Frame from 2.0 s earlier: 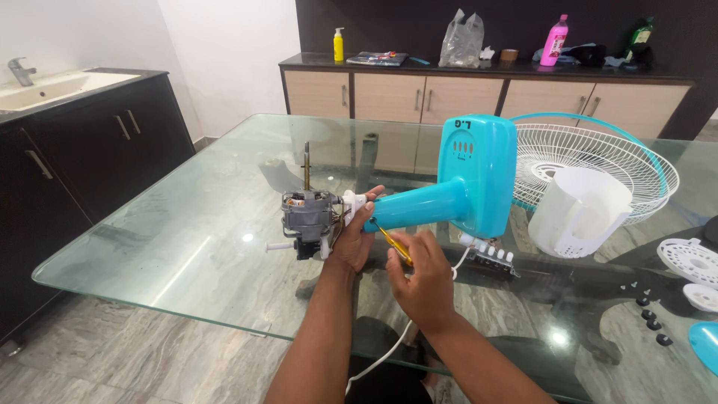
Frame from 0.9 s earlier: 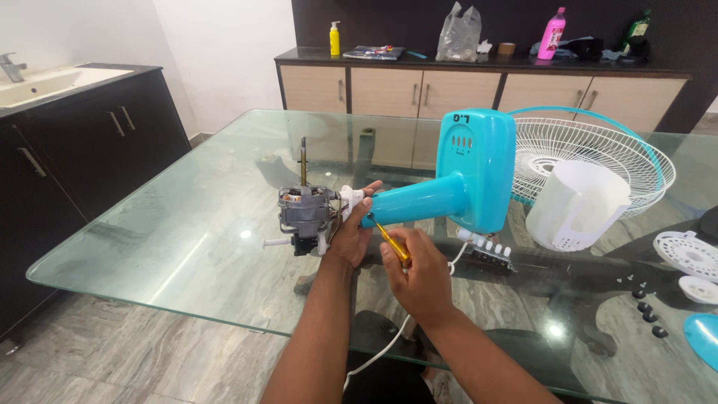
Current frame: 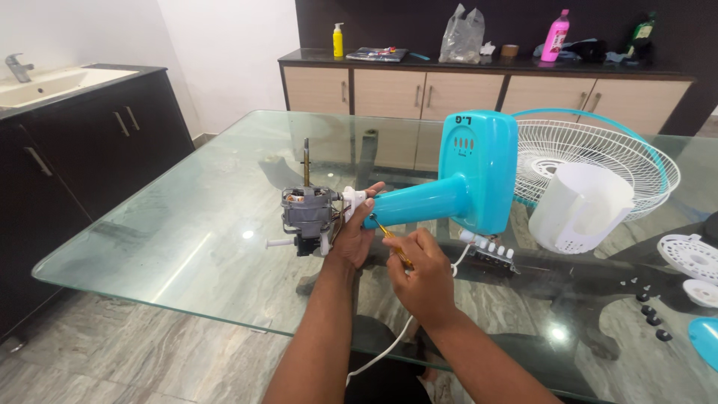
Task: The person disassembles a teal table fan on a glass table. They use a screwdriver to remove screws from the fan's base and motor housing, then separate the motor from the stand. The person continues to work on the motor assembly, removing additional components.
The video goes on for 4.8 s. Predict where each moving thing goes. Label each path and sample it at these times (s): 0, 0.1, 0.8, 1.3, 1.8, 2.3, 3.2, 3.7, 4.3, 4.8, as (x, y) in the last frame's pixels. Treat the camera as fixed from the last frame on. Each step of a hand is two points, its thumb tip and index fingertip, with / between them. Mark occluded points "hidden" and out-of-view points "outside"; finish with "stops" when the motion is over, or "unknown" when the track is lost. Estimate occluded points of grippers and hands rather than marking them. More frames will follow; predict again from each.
yellow screwdriver: (395, 245) (394, 245) (393, 244) (394, 243) (399, 242) (398, 239) (394, 237) (404, 225) (396, 219) (395, 217)
right hand: (391, 253)/(388, 239) (387, 253)/(386, 241) (384, 249)/(389, 230) (390, 249)/(389, 233) (393, 245)/(400, 235) (395, 242)/(404, 228) (382, 237)/(392, 225) (389, 220)/(402, 212) (386, 223)/(392, 218) (389, 222)/(390, 211)

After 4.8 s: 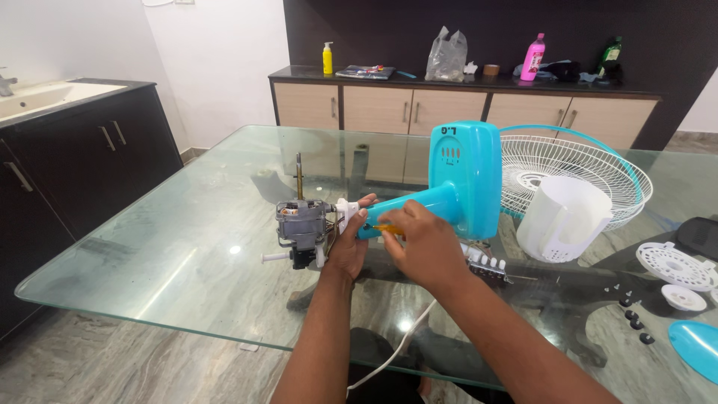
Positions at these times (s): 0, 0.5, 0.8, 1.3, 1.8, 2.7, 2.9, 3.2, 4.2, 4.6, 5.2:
teal fan stand with motor: (417, 204) (418, 204) (419, 202) (418, 203) (413, 202) (395, 199) (394, 207) (392, 216) (390, 208) (389, 212) (401, 206)
yellow screwdriver: (389, 229) (388, 225) (386, 226) (394, 234) (388, 237) (422, 212) (427, 204) (393, 222) (419, 174) (432, 201) (390, 226)
left hand: (364, 212)/(369, 199) (363, 211)/(370, 198) (362, 211)/(368, 199) (363, 211)/(368, 199) (357, 208)/(365, 198) (332, 212)/(337, 208) (326, 211)/(336, 212) (325, 211)/(334, 213) (302, 215)/(330, 210) (328, 216)/(331, 206) (342, 211)/(343, 195)
right hand: (383, 235)/(385, 223) (374, 234)/(385, 211) (384, 239)/(382, 219) (385, 238)/(393, 230) (383, 243)/(384, 231) (413, 229)/(408, 213) (411, 219)/(408, 208) (388, 227)/(395, 211) (416, 184)/(408, 167) (426, 206)/(439, 187) (391, 230)/(393, 225)

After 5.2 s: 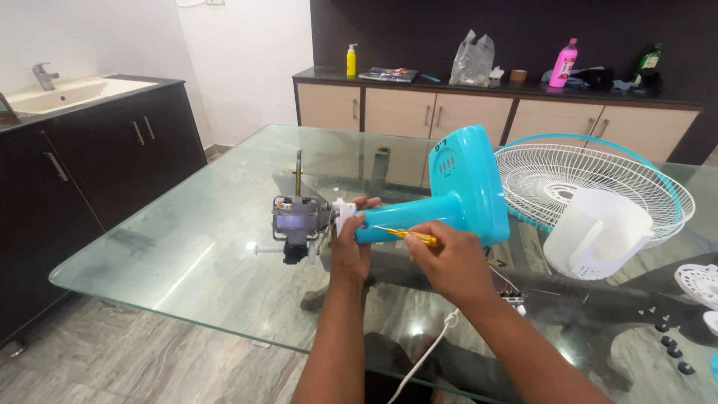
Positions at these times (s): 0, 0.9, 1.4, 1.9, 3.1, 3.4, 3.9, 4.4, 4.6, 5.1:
yellow screwdriver: (408, 235) (405, 233) (402, 233) (391, 228) (391, 226) (395, 221) (399, 215) (439, 256) (456, 272) (495, 312)
left hand: (360, 217)/(361, 201) (371, 219)/(372, 201) (372, 220)/(373, 202) (374, 221)/(375, 203) (373, 221)/(376, 207) (373, 219)/(374, 205) (368, 218)/(365, 202) (371, 218)/(373, 206) (364, 216)/(368, 204) (360, 219)/(364, 207)
right hand: (410, 239)/(411, 234) (401, 237)/(408, 231) (402, 238)/(404, 231) (397, 231)/(395, 228) (393, 228)/(399, 222) (388, 228)/(393, 213) (377, 221)/(395, 210) (383, 216)/(399, 216) (388, 222)/(394, 214) (466, 294)/(483, 301)

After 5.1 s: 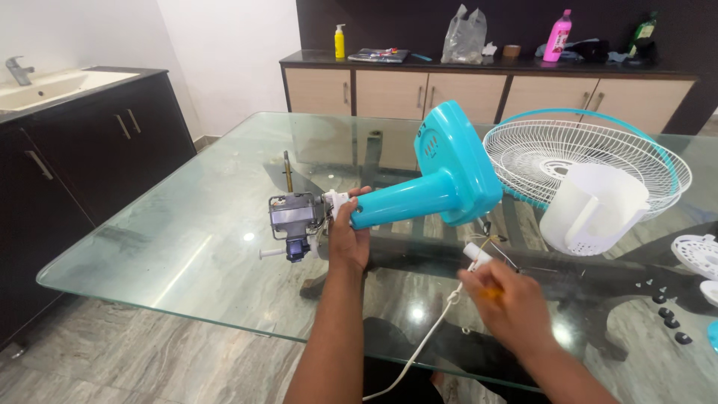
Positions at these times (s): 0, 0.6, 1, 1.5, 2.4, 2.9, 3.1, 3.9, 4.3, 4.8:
teal fan stand with motor: (408, 198) (405, 197) (402, 199) (406, 196) (406, 194) (394, 193) (379, 184) (459, 180) (456, 199) (447, 195)
yellow screwdriver: (489, 292) (484, 356) (518, 366) (598, 332) (667, 254) (560, 284) (579, 282) stops
small metal nut: (466, 330) (479, 335) (489, 339) hidden hidden hidden hidden hidden hidden hidden
left hand: (353, 203)/(357, 191) (348, 204)/(353, 194) (347, 202)/(350, 195) (350, 200)/(353, 192) (349, 198)/(352, 190) (338, 193)/(338, 182) (328, 182)/(327, 170) (479, 239)/(486, 212) (503, 271)/(507, 243) (502, 214)/(495, 206)
right hand: (460, 275)/(477, 281) (469, 340)/(482, 326) (495, 347)/(493, 324) (579, 312)/(580, 306) (664, 271)/(656, 254) (574, 299)/(584, 266) (571, 282)/(586, 258) (486, 219)/(455, 219) (507, 266)/(485, 260) (545, 292)/(534, 277)

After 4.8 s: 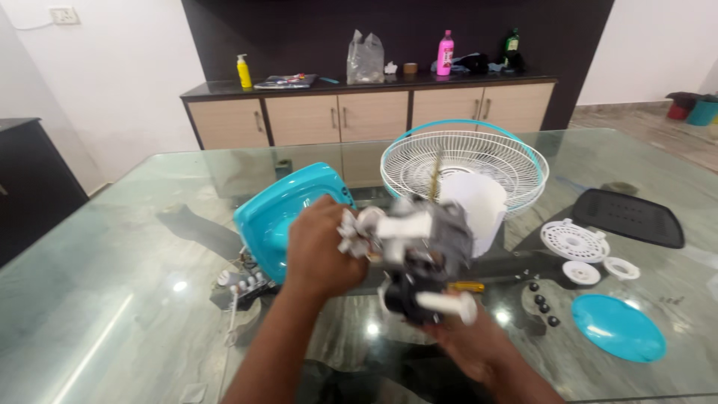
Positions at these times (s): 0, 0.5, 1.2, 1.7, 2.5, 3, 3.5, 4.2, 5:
teal fan stand with motor: (309, 236) (290, 243) (280, 253) (277, 253) (268, 253) (247, 267) (248, 247) (271, 246) (273, 264)
yellow screwdriver: (462, 286) (462, 286) (462, 286) (462, 286) (457, 286) (469, 280) (462, 232) (469, 268) (457, 278)
long brass bolt: hidden (613, 298) (565, 289) (563, 289) hidden hidden hidden (559, 297) (559, 297)
left hand: (364, 244)/(355, 237) (295, 176)/(302, 167) (292, 179)/(297, 175) (288, 179)/(292, 177) (284, 184)/(289, 177) (276, 191)/(286, 183) (315, 194)/(329, 188) (378, 243)/(375, 240) (375, 263)/(365, 252)
right hand: (432, 302)/(424, 288) (594, 302)/(591, 288) (565, 295)/(570, 293) (569, 284)/(574, 281) (466, 295)/(461, 274) (473, 281)/(472, 265) (439, 232)/(435, 207) (451, 258)/(445, 277) (437, 268)/(423, 295)

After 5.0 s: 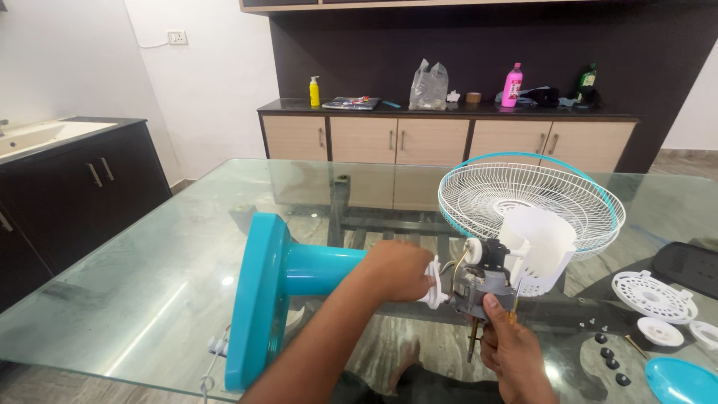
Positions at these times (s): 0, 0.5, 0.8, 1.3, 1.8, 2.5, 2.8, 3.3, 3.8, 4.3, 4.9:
teal fan stand with motor: (331, 270) (324, 283) (324, 284) (324, 290) (332, 282) (325, 294) (313, 307) (319, 303) stops
yellow screwdriver: (513, 312) (506, 313) (500, 309) (492, 305) (499, 308) (507, 325) (510, 360) stops
left hand: (429, 284)/(419, 272) (424, 283)/(420, 279) (421, 283)/(418, 284) (419, 287)/(415, 292) (439, 318)/(413, 282) (429, 321)/(406, 304) (430, 302)/(402, 293) (431, 299)/(406, 295) (427, 304)/(400, 295) (437, 300)/(407, 292) (436, 295)/(410, 290)
right hand: (491, 299)/(473, 325) (486, 301)/(467, 328) (483, 302)/(464, 330) (479, 305)/(463, 334) (483, 305)/(470, 325) (525, 337)/(513, 332) (505, 358)/(513, 359) (506, 353)/(522, 334) (417, 319)/(418, 332) (392, 322)/(408, 324) (401, 326)/(407, 312)

